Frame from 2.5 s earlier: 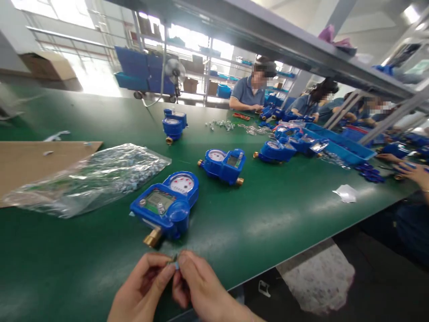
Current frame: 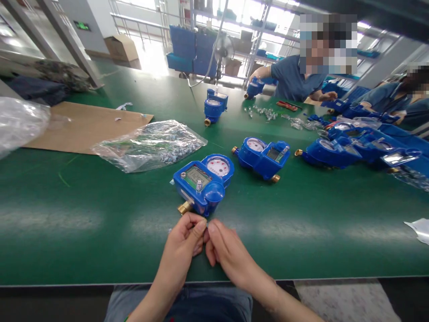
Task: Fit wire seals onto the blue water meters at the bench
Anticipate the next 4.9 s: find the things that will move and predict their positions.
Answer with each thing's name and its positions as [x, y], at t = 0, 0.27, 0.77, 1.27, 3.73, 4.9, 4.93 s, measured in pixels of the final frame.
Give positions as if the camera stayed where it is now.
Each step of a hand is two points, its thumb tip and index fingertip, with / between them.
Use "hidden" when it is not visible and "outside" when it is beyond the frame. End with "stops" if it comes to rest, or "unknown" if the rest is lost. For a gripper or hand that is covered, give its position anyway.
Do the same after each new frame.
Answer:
blue water meter: [204, 182] [204, 182] [199, 185] [187, 191] hidden [44, 159] [44, 159]
blue water meter: [262, 157] [262, 157] [262, 157] [262, 157] [262, 157] [234, 169] [234, 169]
small plastic seal with green wire: [206, 226] [206, 226] [203, 226] [182, 228] hidden hidden hidden
left hand: [206, 221]/[205, 227] [204, 219]/[202, 226] [184, 223]/[188, 223] [144, 238]/[156, 235] unknown
right hand: [208, 226]/[207, 241] [206, 228]/[207, 247] [220, 190]/[200, 159] [203, 211]/[190, 168] [269, 168]/[292, 143] [253, 150]/[238, 164] [253, 150]/[238, 164]

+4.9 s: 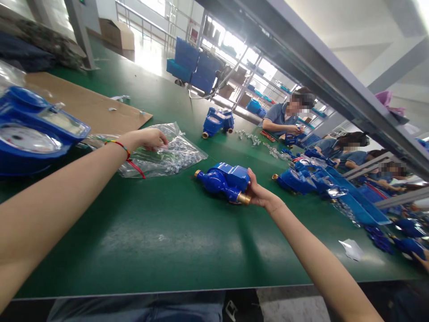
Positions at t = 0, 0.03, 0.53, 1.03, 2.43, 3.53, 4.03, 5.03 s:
blue water meter: [226, 182] [226, 182] [229, 180] [215, 183] [190, 170] stops
small plastic seal with green wire: hidden hidden [161, 131] [152, 115] [149, 208] hidden hidden [197, 213]
left hand: [170, 145]/[164, 145] [171, 148]/[164, 148] [162, 134]/[161, 129] [156, 117]/[166, 110] [196, 213]/[198, 214] [206, 148]/[202, 153] [210, 178]/[207, 181] [195, 209]/[196, 208]
right hand: [247, 169]/[232, 178] [247, 169]/[231, 178] [246, 166]/[232, 179] [232, 176]/[229, 173] [200, 207]/[199, 222] [208, 193]/[211, 196] [208, 189]/[215, 190] [216, 202]/[215, 202]

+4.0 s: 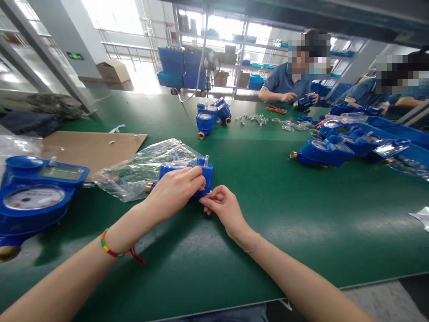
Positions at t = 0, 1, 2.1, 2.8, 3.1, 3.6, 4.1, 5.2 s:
small plastic seal with green wire: hidden [193, 230] [192, 231] [199, 228] [201, 224] [198, 222] [202, 216] [201, 213]
left hand: [201, 186]/[200, 189] [191, 225]/[195, 222] [192, 225]/[195, 222] [200, 223]/[201, 219] [204, 224]/[204, 231] [202, 220]/[197, 222] [202, 216]/[195, 213] [200, 207]/[196, 213]
right hand: [202, 199]/[213, 196] [210, 213]/[213, 212] [208, 216]/[212, 213] [204, 223]/[210, 218] [200, 221]/[207, 222] [202, 224]/[208, 230] [207, 220]/[213, 227] [202, 220]/[208, 224]

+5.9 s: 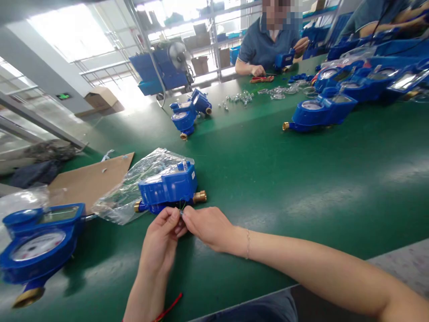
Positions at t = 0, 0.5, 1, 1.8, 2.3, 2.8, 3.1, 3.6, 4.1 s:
blue water meter: [169, 189] [169, 189] [169, 189] [165, 202] [191, 212] [181, 196] [179, 195] [174, 200] [174, 200]
small plastic seal with green wire: [181, 213] [184, 208] [187, 206] [165, 243] hidden hidden hidden hidden hidden
left hand: [181, 210]/[180, 218] [183, 205]/[182, 214] [186, 203]/[185, 203] [137, 223]/[129, 210] [161, 193]/[183, 187] [155, 158]/[154, 157] [166, 155]/[165, 151] [156, 160]/[156, 156] [158, 163]/[157, 159]
right hand: [183, 221]/[190, 222] [184, 214]/[191, 219] [191, 207]/[205, 209] [174, 190]/[174, 174] [185, 235]/[196, 202] [174, 215]/[183, 186] [176, 217]/[186, 186] [179, 211]/[183, 191] [200, 243]/[198, 234]

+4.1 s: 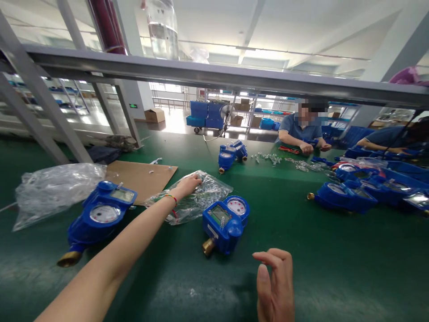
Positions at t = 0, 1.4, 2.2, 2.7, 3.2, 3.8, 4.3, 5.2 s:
small plastic seal with green wire: [200, 180] [166, 255] [211, 238] [216, 236] [201, 262] [204, 289] [205, 293] [210, 285]
left hand: [201, 184]/[200, 181] [167, 257]/[165, 247] [209, 237]/[212, 237] [212, 237]/[215, 236] [203, 264]/[202, 270] [208, 291]/[206, 283] [208, 294]/[208, 285] [212, 290]/[212, 283]
right hand: [263, 264]/[255, 257] [228, 277]/[224, 291] [240, 260]/[233, 261] [239, 261]/[234, 262] [253, 270]/[246, 268] [221, 278]/[226, 279] [221, 278]/[225, 281] [216, 284]/[223, 285]

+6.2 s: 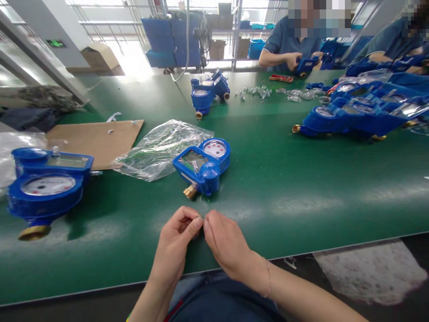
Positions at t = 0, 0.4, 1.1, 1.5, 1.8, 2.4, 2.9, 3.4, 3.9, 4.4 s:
blue water meter: [49, 185] [49, 185] [49, 185] [49, 185] [49, 185] [49, 185] [49, 185] [42, 183] [27, 199] outside
blue water meter: [202, 166] [202, 166] [202, 166] [202, 166] [202, 166] [202, 166] [202, 166] [202, 167] [201, 183] [182, 193]
small plastic seal with green wire: [202, 221] [203, 214] [204, 210] [204, 209] [204, 207] [206, 204] [206, 202] [208, 199] [165, 198] [147, 229]
left hand: [202, 218]/[200, 223] [202, 213]/[199, 219] [204, 208]/[203, 216] [203, 205]/[201, 214] [204, 203]/[203, 211] [207, 199]/[204, 205] [201, 205]/[199, 202] [18, 180]/outside outside/[23, 195] outside
right hand: [204, 219]/[208, 228] [202, 215]/[208, 226] [204, 211]/[209, 221] [204, 211]/[210, 222] [205, 208]/[211, 219] [207, 207]/[212, 219] [216, 189]/[221, 206] [214, 173]/[200, 140] [209, 200]/[211, 158] [192, 192]/[193, 168]

